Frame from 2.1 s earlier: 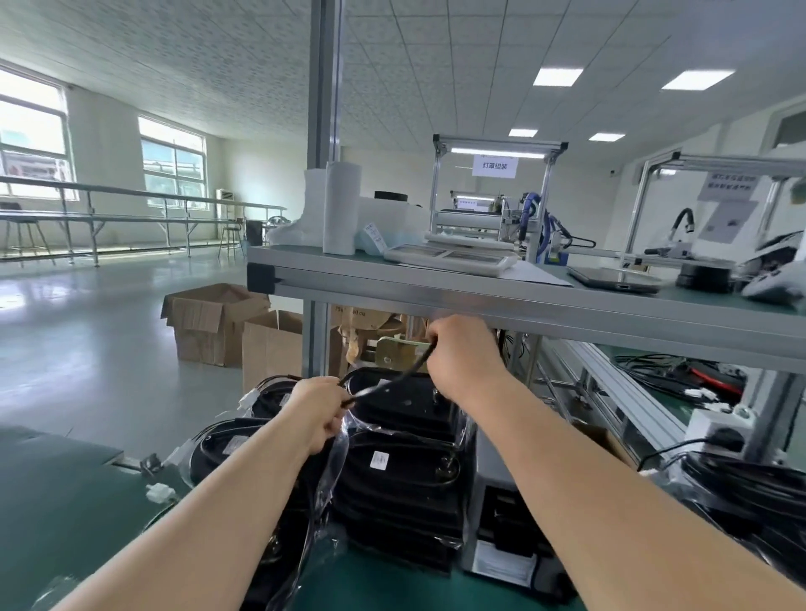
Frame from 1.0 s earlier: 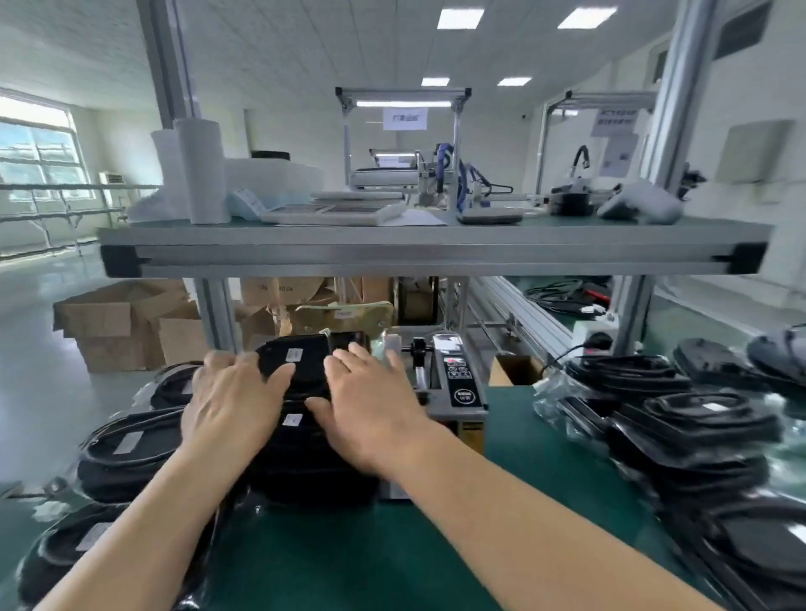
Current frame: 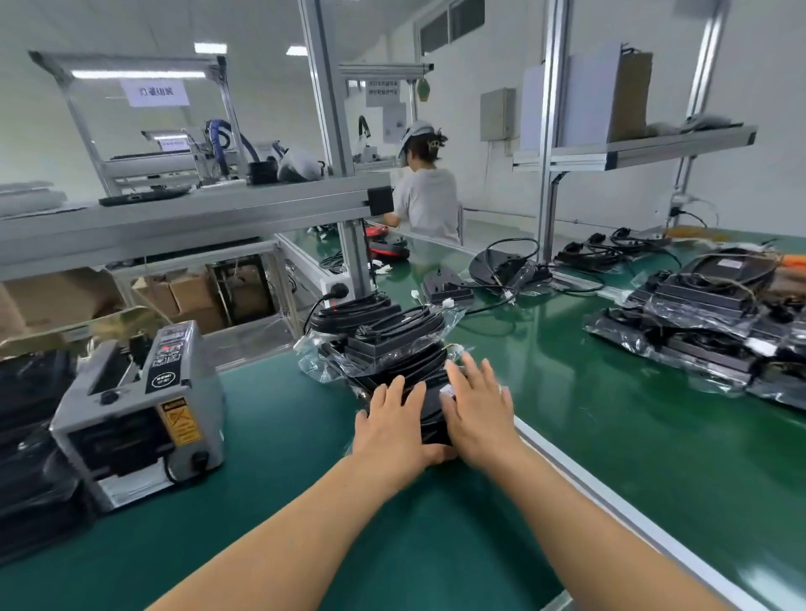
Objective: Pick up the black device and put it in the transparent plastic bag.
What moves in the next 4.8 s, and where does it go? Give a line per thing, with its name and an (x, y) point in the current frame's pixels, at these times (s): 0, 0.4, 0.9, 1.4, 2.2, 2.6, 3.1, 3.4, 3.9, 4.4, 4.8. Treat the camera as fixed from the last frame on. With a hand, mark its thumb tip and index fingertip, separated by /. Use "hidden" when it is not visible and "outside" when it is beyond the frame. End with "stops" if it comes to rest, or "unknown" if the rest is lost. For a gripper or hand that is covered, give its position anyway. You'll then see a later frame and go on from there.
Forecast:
black device in clear plastic with white connector: (432, 413) (431, 416) (348, 454) (207, 523) (166, 561) (210, 502) (217, 497) (214, 497) (205, 506) stops
left hand: (453, 446)/(417, 374) (436, 464)/(419, 404) (345, 519)/(309, 451) outside/(130, 535) (111, 450)/(118, 458) (59, 449)/(67, 447) (125, 438)/(116, 443) (120, 439)/(113, 445) (97, 475)/(84, 486) (133, 460)/(130, 475) (143, 456)/(118, 477)
right hand: (443, 391)/(448, 360) (432, 412)/(432, 399) (393, 451)/(422, 443) (155, 556)/(166, 453) (121, 603)/(76, 522) (161, 533)/(133, 465) (169, 535)/(162, 463) (159, 544)/(163, 456) (154, 552)/(153, 466) (159, 550)/(155, 465) (160, 552)/(147, 466)

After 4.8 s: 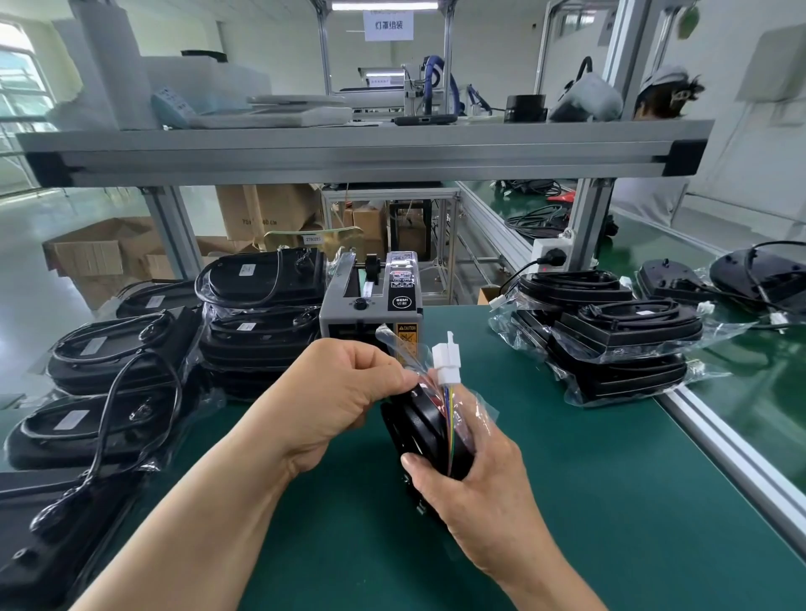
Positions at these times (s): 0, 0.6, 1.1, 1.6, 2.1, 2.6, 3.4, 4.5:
black device in clear plastic with white connector: (428, 437) (428, 437) (432, 442) (413, 450) (445, 486) (453, 481) (458, 473) (460, 486)
left hand: (420, 376)/(404, 389) (418, 379)/(394, 359) (430, 383)/(395, 372) (450, 481)/(397, 414) (493, 593)/(456, 545) (421, 442)/(414, 451) (378, 345)/(373, 348) (471, 448)/(462, 465)
right hand: (410, 464)/(416, 385) (408, 466)/(413, 388) (409, 471)/(404, 401) (448, 580)/(443, 398) (522, 498)/(480, 453) (466, 511)/(484, 449) (475, 516)/(485, 449) (518, 498)/(484, 445)

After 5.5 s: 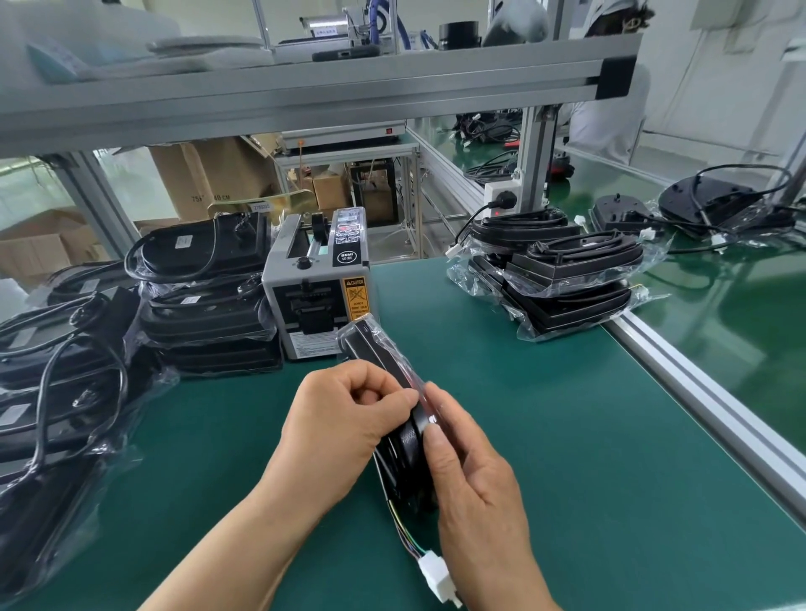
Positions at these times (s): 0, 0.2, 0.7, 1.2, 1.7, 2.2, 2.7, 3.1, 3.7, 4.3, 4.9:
left hand: (419, 391)/(401, 395) (407, 378)/(381, 371) (420, 404)/(388, 370) (411, 422)/(376, 376) (316, 295)/(313, 304) (308, 306)/(302, 307) (351, 329)/(346, 337) (370, 327)/(367, 336) (346, 301)/(350, 308) (363, 318)/(364, 330) (363, 316)/(365, 326)
right hand: (426, 432)/(418, 383) (423, 432)/(417, 385) (398, 347)/(416, 308) (363, 369)/(365, 363) (378, 349)/(379, 364) (373, 337)/(386, 366) (389, 315)/(394, 329) (397, 313)/(403, 329) (390, 315)/(397, 334) stops

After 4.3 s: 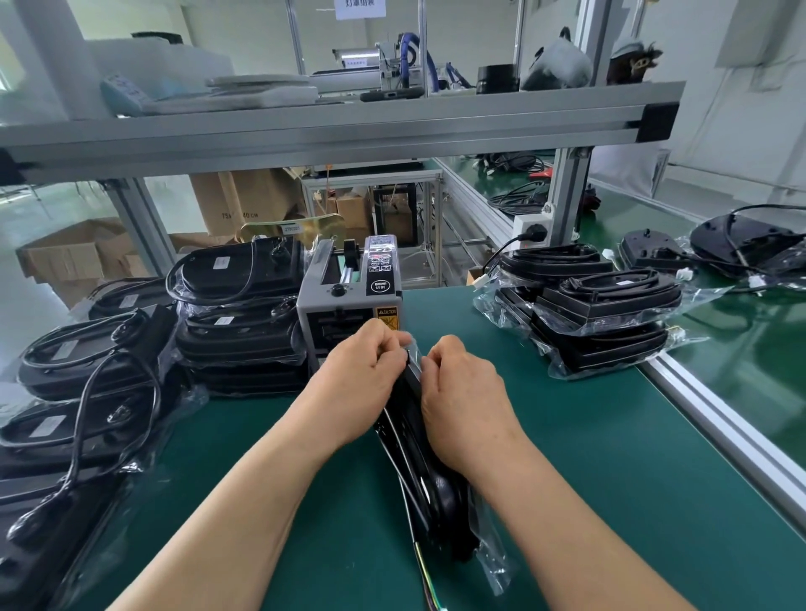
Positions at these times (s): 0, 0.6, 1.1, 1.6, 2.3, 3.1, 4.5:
black device in clear plastic with white connector: (423, 454) (425, 453) (425, 453) (425, 453) (425, 454) (444, 451) (465, 424)
left hand: (398, 351)/(400, 364) (396, 348)/(397, 358) (399, 352)/(395, 366) (401, 355)/(390, 361) (404, 349)/(401, 358) (370, 428)/(390, 439) (341, 329)/(335, 334)
right hand: (424, 349)/(434, 367) (429, 350)/(432, 372) (429, 350)/(434, 372) (429, 351)/(431, 373) (425, 351)/(429, 371) (416, 404)/(424, 408) (431, 455)/(454, 381)

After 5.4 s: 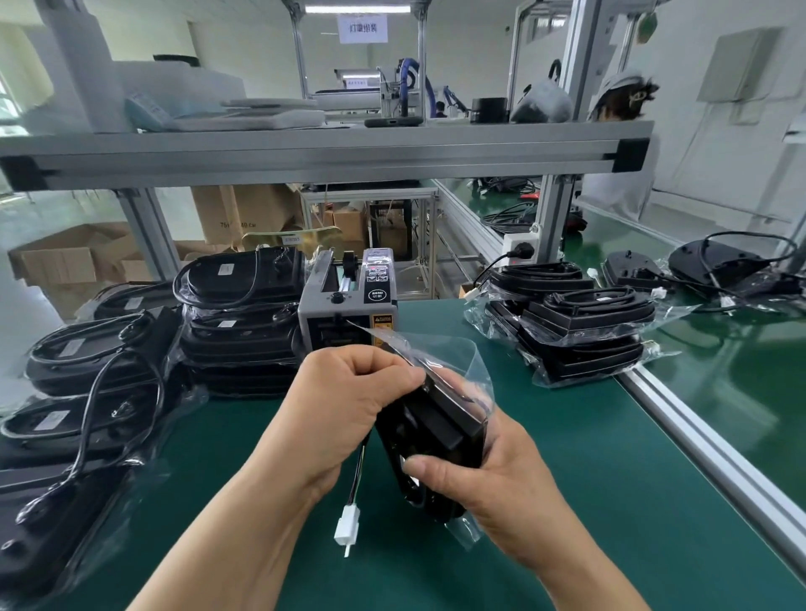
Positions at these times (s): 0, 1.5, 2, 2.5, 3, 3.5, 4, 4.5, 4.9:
black device in clear plastic with white connector: (435, 435) (431, 432) (429, 431) (422, 409) (422, 456) (409, 453) (398, 449) (403, 451) (407, 461)
left hand: (426, 373)/(419, 383) (431, 368)/(400, 351) (415, 400)/(404, 356) (433, 445)/(410, 351) (446, 514)/(426, 386) (441, 542)/(437, 422) (333, 344)/(341, 349) (338, 328)/(330, 331) (440, 441)/(421, 450)
right hand: (404, 471)/(414, 380) (400, 473)/(414, 378) (401, 480)/(412, 383) (401, 443)/(423, 362) (432, 482)/(462, 388) (449, 474)/(453, 436) (432, 488)/(443, 447) (428, 491)/(443, 447) (428, 494)/(439, 448)

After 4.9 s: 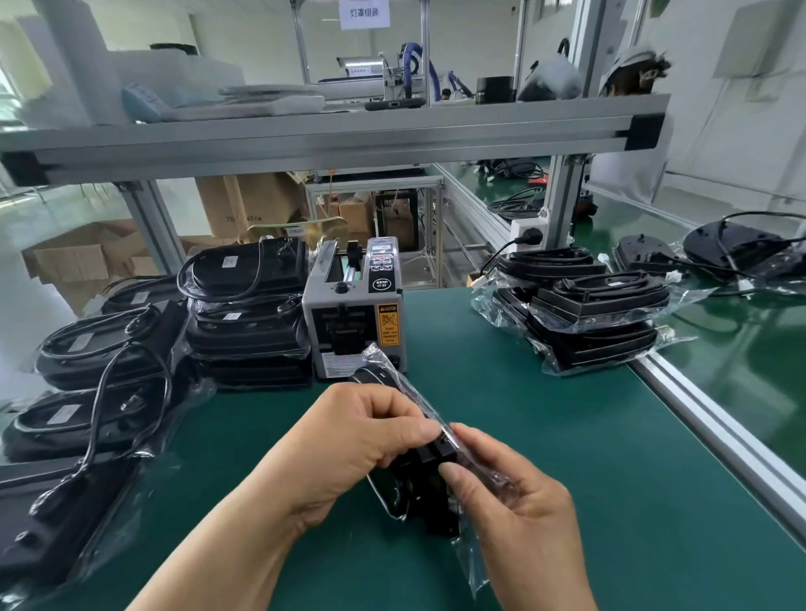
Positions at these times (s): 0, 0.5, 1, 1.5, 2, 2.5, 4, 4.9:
left hand: (447, 430)/(427, 440) (437, 435)/(416, 447) (437, 435)/(422, 449) (450, 438)/(422, 404) (451, 443)/(405, 414) (332, 334)/(338, 345) (387, 369)/(380, 378) (386, 364)/(367, 349)
right hand: (436, 484)/(445, 438) (444, 476)/(442, 439) (443, 474)/(441, 440) (451, 476)/(446, 437) (452, 375)/(445, 357) (382, 370)/(399, 377) (405, 361)/(421, 399) (402, 362)/(413, 400)

